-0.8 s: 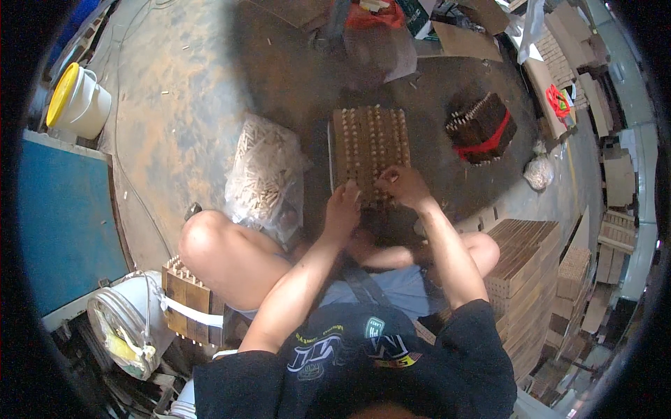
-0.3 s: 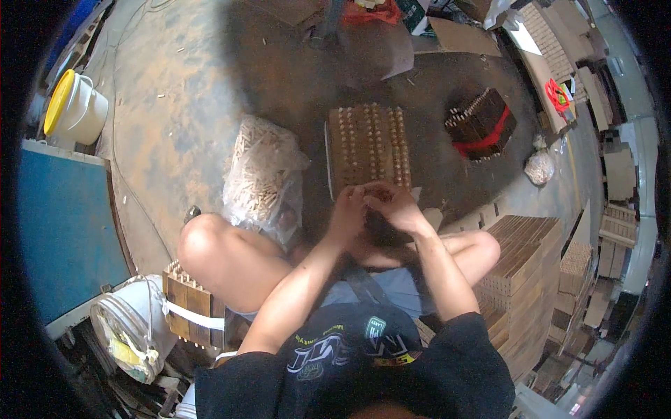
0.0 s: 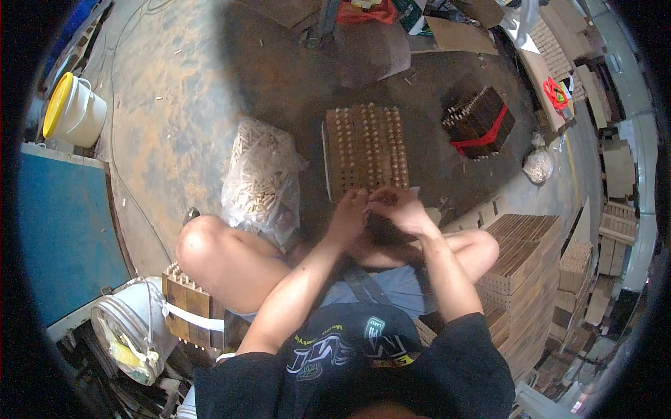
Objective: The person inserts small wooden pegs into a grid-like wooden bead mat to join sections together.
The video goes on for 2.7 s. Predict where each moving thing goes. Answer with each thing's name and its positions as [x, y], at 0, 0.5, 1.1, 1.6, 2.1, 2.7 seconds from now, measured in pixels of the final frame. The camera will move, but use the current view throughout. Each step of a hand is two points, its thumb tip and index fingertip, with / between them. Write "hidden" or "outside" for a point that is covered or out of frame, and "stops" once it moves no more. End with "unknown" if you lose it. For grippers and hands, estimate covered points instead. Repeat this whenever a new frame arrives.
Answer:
handful of small wooden pegs: [364, 205] [357, 197] [353, 197] [355, 192] [346, 190] [335, 188]
small wooden peg: [367, 208] [386, 182] [383, 181] hidden hidden hidden
left hand: [368, 198]/[366, 193] [363, 200]/[356, 190] [360, 201]/[352, 191] [355, 201]/[354, 188] [341, 180]/[362, 184] [337, 188]/[337, 181]
right hand: [376, 198]/[378, 194] [389, 182]/[386, 176] [383, 181]/[381, 180] [365, 186]/[368, 180] [352, 209]/[351, 199] [358, 168]/[361, 163]

